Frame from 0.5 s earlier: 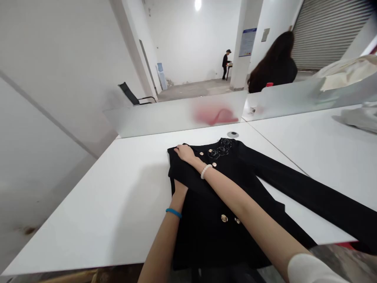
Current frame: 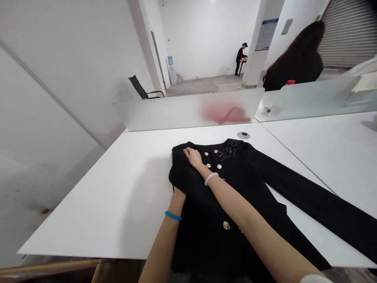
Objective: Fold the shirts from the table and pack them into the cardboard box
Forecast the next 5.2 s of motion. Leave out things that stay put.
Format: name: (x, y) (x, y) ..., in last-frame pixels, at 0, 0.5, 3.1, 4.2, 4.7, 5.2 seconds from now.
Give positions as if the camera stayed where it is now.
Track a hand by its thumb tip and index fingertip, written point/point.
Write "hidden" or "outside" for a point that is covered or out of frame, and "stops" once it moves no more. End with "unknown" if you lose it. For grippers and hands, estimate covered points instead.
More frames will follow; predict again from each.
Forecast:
black shirt with gold buttons: (223, 204) (223, 203) (229, 210) (219, 211) stops
right hand: (184, 149)/(184, 155) (180, 156)/(184, 160) (225, 242)/(217, 231) (278, 229)/(271, 208) (307, 233)/(301, 223) (306, 237)/(303, 234)

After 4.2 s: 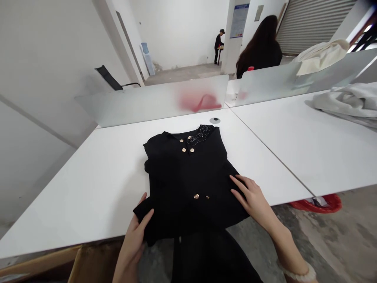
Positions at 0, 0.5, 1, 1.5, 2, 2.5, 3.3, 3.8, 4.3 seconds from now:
black shirt with gold buttons: (188, 185) (192, 186) (191, 186) (193, 188) (194, 197) (187, 182) (185, 164) (189, 173) (198, 187)
left hand: (153, 206)/(144, 194) (147, 221)/(139, 219) (154, 225)/(146, 222) (146, 223)/(132, 214) (150, 244)/(154, 241) (117, 207)/(139, 199) (180, 173)/(175, 162) (180, 187)/(177, 173) (193, 191)/(190, 177)
right hand: (233, 189)/(230, 175) (253, 188)/(252, 183) (251, 191)/(252, 190) (257, 202)/(259, 184) (268, 206)/(260, 207) (263, 148)/(246, 151) (203, 152)/(207, 142) (209, 166)/(213, 154) (260, 190)/(251, 197)

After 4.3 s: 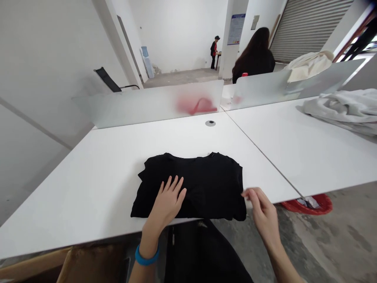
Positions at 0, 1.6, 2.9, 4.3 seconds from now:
black shirt with gold buttons: (191, 187) (172, 174) (160, 182) (131, 255)
left hand: (186, 191)/(184, 178) (180, 194)/(181, 181) (142, 200)/(140, 189) outside/(108, 269)
right hand: (249, 191)/(242, 197) (172, 189)/(161, 172) (157, 176)/(158, 156) (147, 228)/(143, 229)

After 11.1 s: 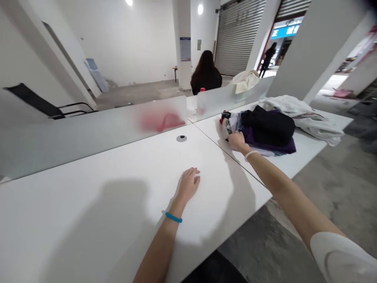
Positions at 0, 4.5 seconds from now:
black and pink floral shirt: (226, 124) (160, 174)
left hand: (198, 177)/(201, 174) (122, 154)/(116, 143)
right hand: (226, 138)/(226, 139) (188, 139)/(186, 142)

